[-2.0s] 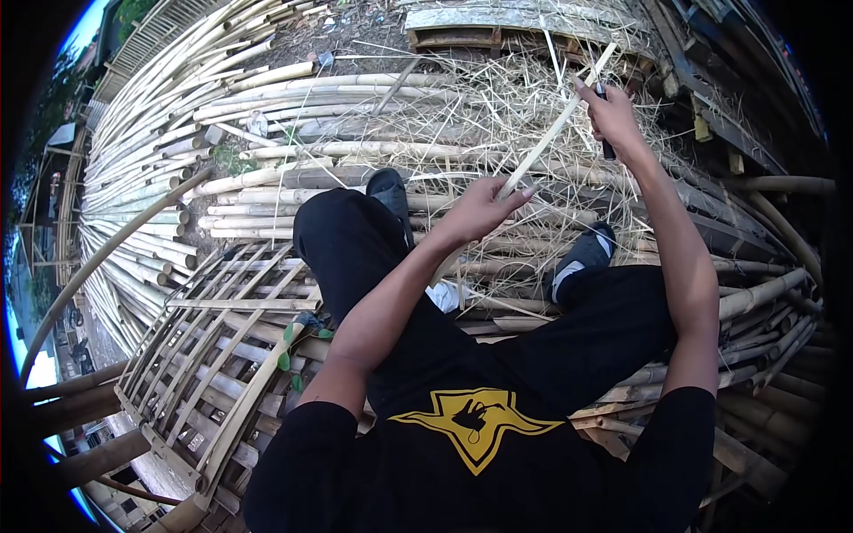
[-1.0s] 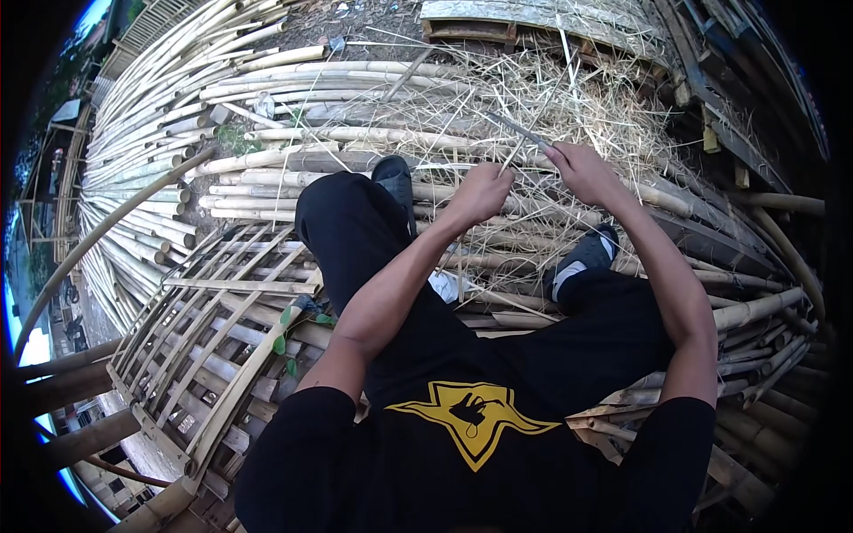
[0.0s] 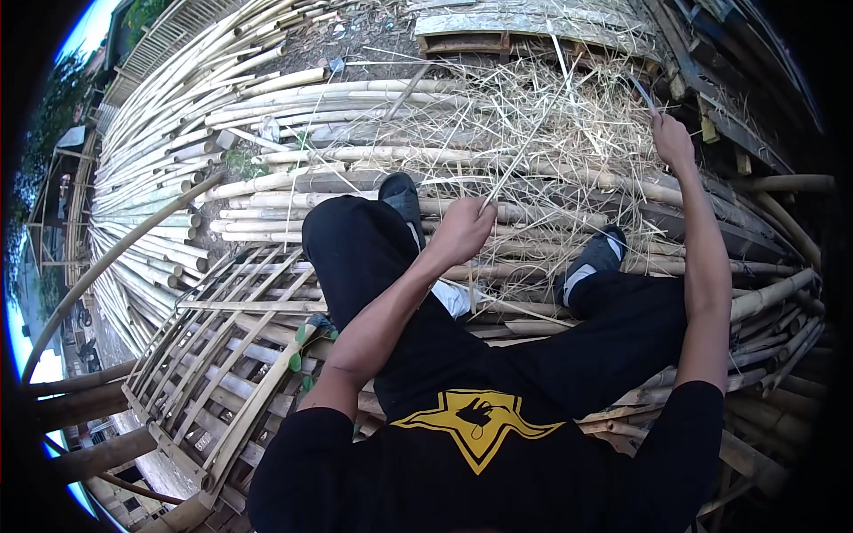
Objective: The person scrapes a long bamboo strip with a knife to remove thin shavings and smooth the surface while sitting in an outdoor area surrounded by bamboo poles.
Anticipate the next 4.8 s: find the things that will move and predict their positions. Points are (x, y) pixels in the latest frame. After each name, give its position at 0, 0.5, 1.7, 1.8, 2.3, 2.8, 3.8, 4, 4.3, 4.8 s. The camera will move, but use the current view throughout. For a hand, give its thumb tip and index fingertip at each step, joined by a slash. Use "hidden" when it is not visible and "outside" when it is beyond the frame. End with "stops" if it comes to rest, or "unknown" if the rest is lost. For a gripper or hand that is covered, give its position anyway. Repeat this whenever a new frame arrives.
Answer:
long thin bamboo strip: (501, 181) (497, 162) (510, 180) (511, 184) (510, 176) (504, 166) (505, 155) (505, 161) (506, 150) (538, 172)
knife with black handle: (650, 104) (530, 146) (633, 98) (688, 116) (557, 136) (671, 97) (527, 145) (594, 89) (651, 94) (619, 96)
left hand: (497, 194)/(483, 216) (499, 174)/(485, 197) (500, 205)/(487, 220) (501, 205)/(486, 223) (505, 197)/(488, 218) (497, 189)/(482, 204) (501, 174)/(488, 182) (491, 187)/(480, 194) (495, 180)/(483, 189) (530, 192)/(511, 200)
right hand: (652, 113)/(658, 131) (545, 150)/(564, 166) (642, 111)/(649, 131) (679, 113)/(681, 134) (572, 141)/(588, 153) (666, 94)/(671, 119) (543, 153)/(561, 160) (614, 105)/(622, 122) (648, 92)/(651, 116) (596, 86)/(604, 104)

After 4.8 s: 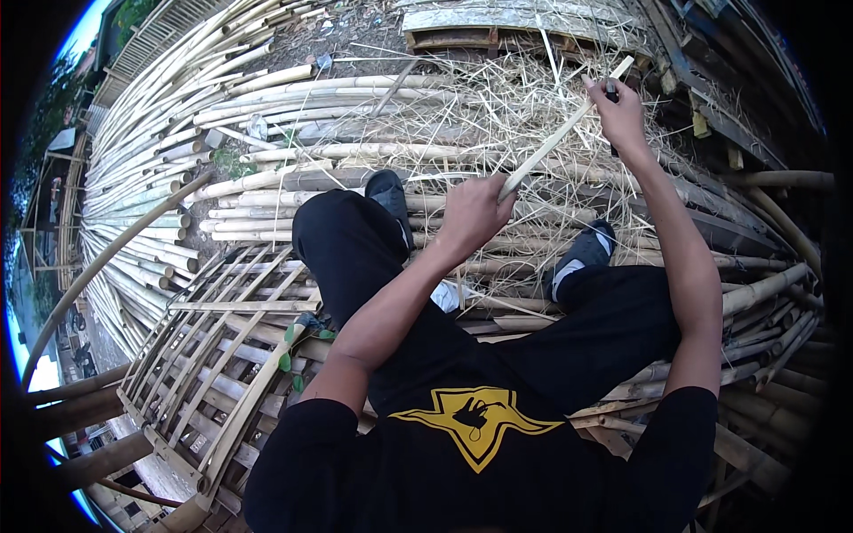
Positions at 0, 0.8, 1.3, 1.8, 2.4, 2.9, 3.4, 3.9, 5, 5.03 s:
long thin bamboo strip: (525, 168) (528, 150) (512, 137) (507, 136) (509, 130) (510, 138) stops
knife with black handle: (609, 91) (580, 104) (542, 112) (533, 120) (628, 72) (543, 114) (631, 76) (598, 74) (578, 90) (569, 100)
left hand: (517, 188)/(498, 196) (519, 160)/(522, 183) (507, 149)/(510, 170) (502, 147)/(502, 171) (502, 148)/(501, 171) (503, 156)/(502, 169) (501, 156)/(498, 168) (499, 158)/(498, 169) (505, 155)/(492, 164) (507, 156)/(494, 165)
right hand: (586, 80)/(594, 98) (558, 98)/(563, 96) (556, 124)/(571, 131) (547, 129)/(564, 135) (634, 85)/(641, 103) (553, 124)/(572, 132) (634, 89)/(643, 107) (617, 86)/(628, 105) (605, 102)/(621, 124) (586, 111)/(607, 134)

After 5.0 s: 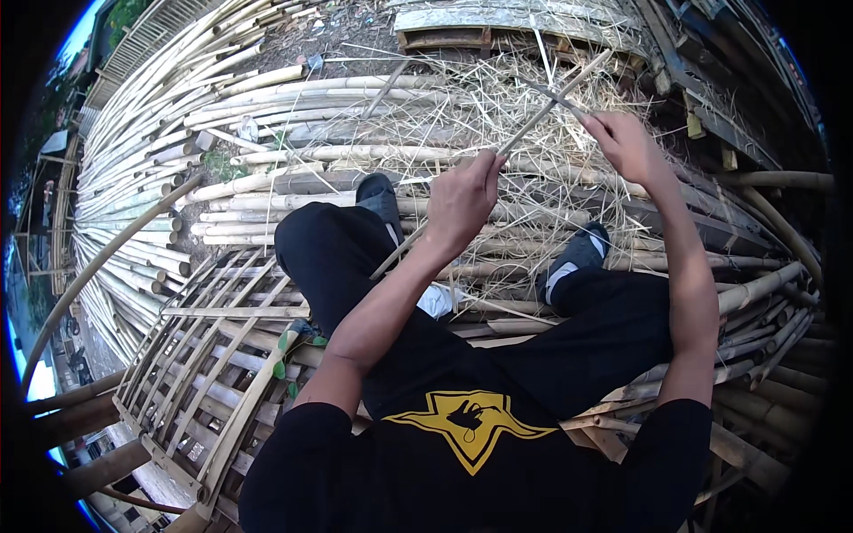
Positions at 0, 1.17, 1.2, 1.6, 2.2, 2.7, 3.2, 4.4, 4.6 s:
long thin bamboo strip: (510, 144) (502, 142) (502, 144) (511, 145) (501, 145) (495, 146) (517, 133) (440, 90) (435, 93)
knife with black handle: (566, 104) (653, 90) (645, 88) (562, 111) (607, 88) (665, 84) (581, 91) (511, 160) (514, 160)
left hand: (503, 162)/(489, 170) (486, 165)/(482, 177) (484, 164)/(480, 178) (496, 159)/(491, 182) (484, 158)/(483, 183) (472, 169)/(474, 187) (509, 148)/(502, 150) (489, 130)/(503, 138) (478, 126)/(494, 142)
right hand: (583, 116)/(604, 139) (655, 101)/(660, 121) (650, 98)/(654, 118) (577, 119)/(596, 140) (621, 107)/(632, 126) (669, 94)/(672, 113) (591, 98)/(598, 86) (502, 175)/(496, 184) (506, 175)/(499, 181)

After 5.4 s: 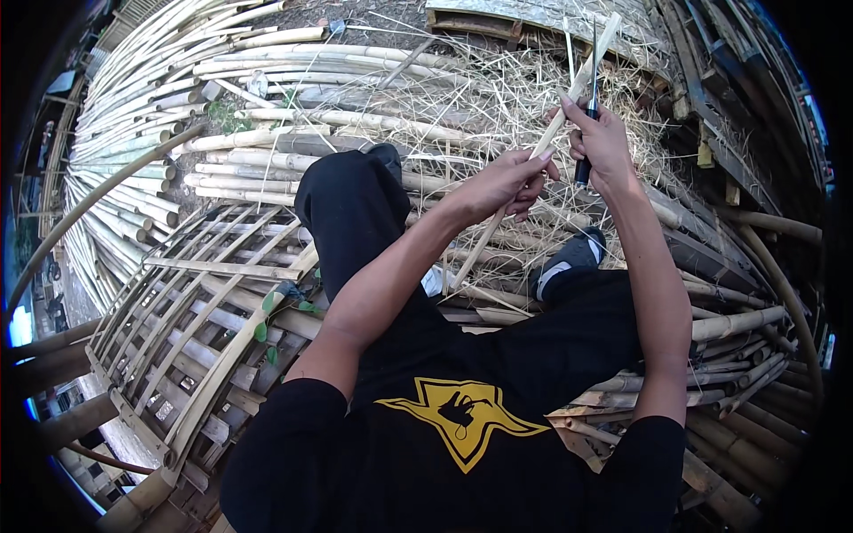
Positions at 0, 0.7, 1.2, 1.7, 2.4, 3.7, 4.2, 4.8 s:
long thin bamboo strip: (544, 141) (530, 128) (525, 119) (524, 127) (529, 139) (554, 138) (551, 119) (544, 130)
knife with black handle: (593, 96) (549, 108) (536, 120) (544, 121) (564, 113) (581, 95) (603, 112) (587, 110)
left hand: (548, 156)/(556, 184) (522, 133)/(525, 161) (514, 130)/(514, 157) (517, 139)/(514, 163) (520, 156)/(517, 177) (547, 151)/(549, 176) (529, 128)/(512, 161) (526, 140)/(513, 167)
right hand: (566, 98)/(567, 107) (562, 125)/(578, 135) (558, 135)/(570, 144) (560, 133)/(573, 142) (575, 123)/(593, 130) (597, 87)/(607, 105) (586, 134)/(613, 160) (577, 119)/(589, 153)

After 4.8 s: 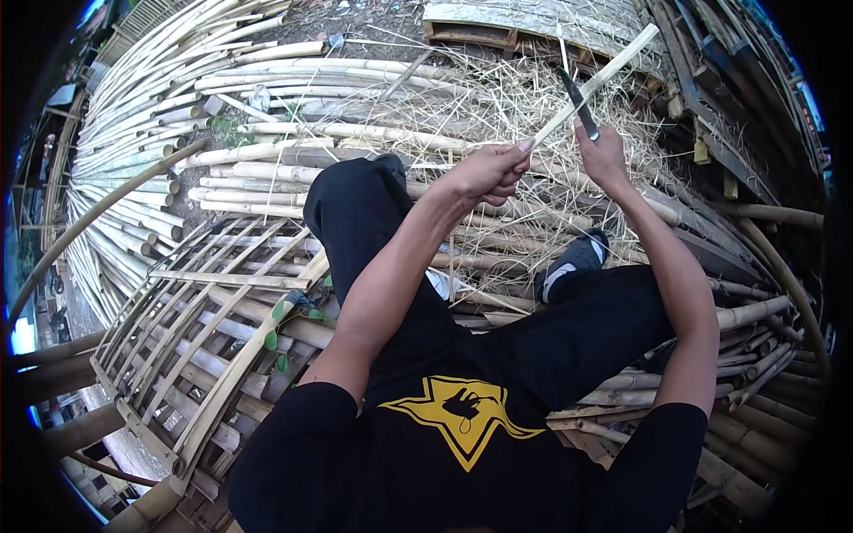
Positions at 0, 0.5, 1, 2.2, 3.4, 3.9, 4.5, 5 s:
long thin bamboo strip: (544, 133) (542, 137) (545, 146) (541, 161) (520, 135) (526, 146) (515, 137) (519, 143)
knife with black handle: (584, 113) (580, 120) (587, 113) (577, 128) (540, 146) (534, 151) (528, 141) (524, 145)
left hand: (528, 144)/(517, 171) (528, 147)/(516, 176) (534, 159)/(522, 185) (530, 174)/(521, 197) (516, 140)/(530, 166) (521, 161)/(514, 170) (510, 149)/(502, 160) (513, 154)/(502, 166)
right hand: (575, 123)/(588, 154) (566, 145)/(584, 164) (600, 116)/(603, 128) (591, 145)/(598, 148) (541, 151)/(538, 166) (533, 160)/(536, 174) (536, 150)/(556, 153) (532, 151)/(551, 177)

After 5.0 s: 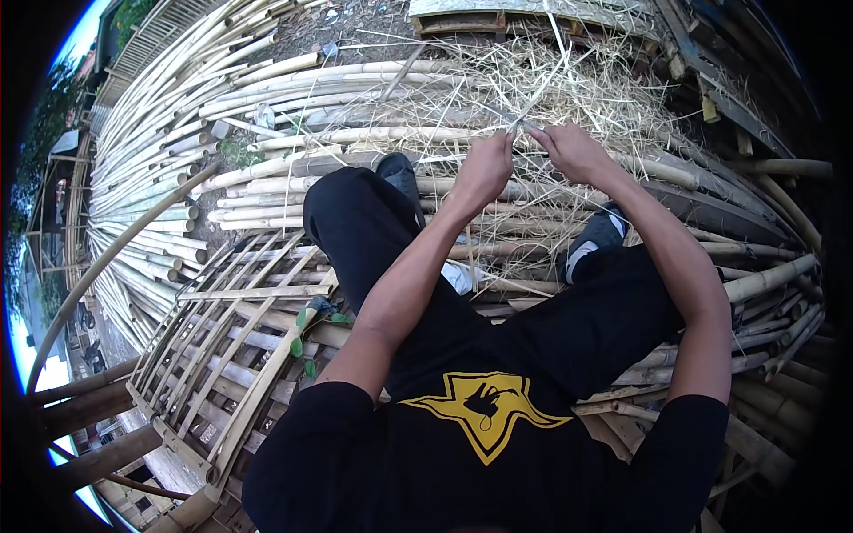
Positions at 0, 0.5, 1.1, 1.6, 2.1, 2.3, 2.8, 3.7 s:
long thin bamboo strip: (517, 123) (519, 122) (515, 123) (512, 141) (499, 132) (509, 142) stops
knife with black handle: (522, 124) (518, 122) (532, 134) (529, 143) (524, 145) (525, 142) (524, 144) (531, 137)
left hand: (512, 135)/(504, 149) (516, 133)/(511, 148) (510, 137)/(512, 159) (505, 165)/(504, 166) (494, 150)/(491, 158) (505, 158)/(499, 168) (502, 165)/(499, 168) (507, 156)/(504, 165)
right hand: (531, 129)/(555, 153) (532, 133)/(553, 152) (538, 159)/(561, 168) (535, 162)/(555, 168) (537, 174)/(548, 179) (537, 171)/(559, 173) (535, 166)/(554, 177) (554, 157)/(562, 162)

